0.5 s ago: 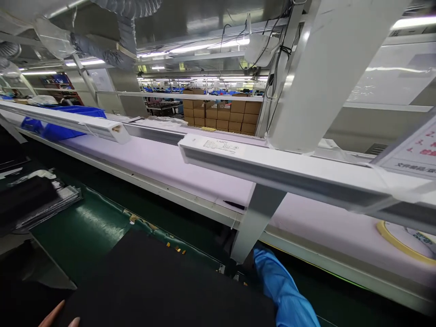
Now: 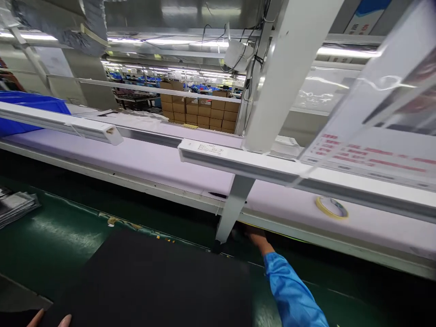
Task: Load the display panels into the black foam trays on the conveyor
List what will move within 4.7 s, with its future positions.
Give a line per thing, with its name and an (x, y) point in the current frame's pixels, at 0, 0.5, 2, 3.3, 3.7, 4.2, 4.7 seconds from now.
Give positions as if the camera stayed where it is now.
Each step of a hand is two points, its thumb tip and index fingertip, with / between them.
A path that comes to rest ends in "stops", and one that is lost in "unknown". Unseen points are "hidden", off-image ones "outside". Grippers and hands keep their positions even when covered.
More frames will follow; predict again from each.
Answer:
display panel with silver back: hidden outside hidden (208, 318) (206, 326) (204, 324) (204, 323)
right hand: (244, 233)/(241, 224) outside unknown

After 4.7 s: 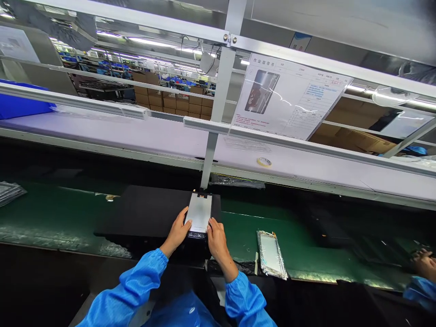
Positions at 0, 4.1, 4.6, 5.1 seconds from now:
display panel with silver back: hidden (56, 180) (33, 202) (17, 204)
dark display panel: hidden (44, 158) (65, 165) (64, 155)
left hand: (191, 221)/(189, 208) (23, 196)/(43, 199) (15, 203)/(27, 209) (1, 207)/(10, 210)
right hand: (209, 226)/(207, 219) (61, 172)/(66, 179) (79, 176)/(79, 173) (81, 165)/(83, 165)

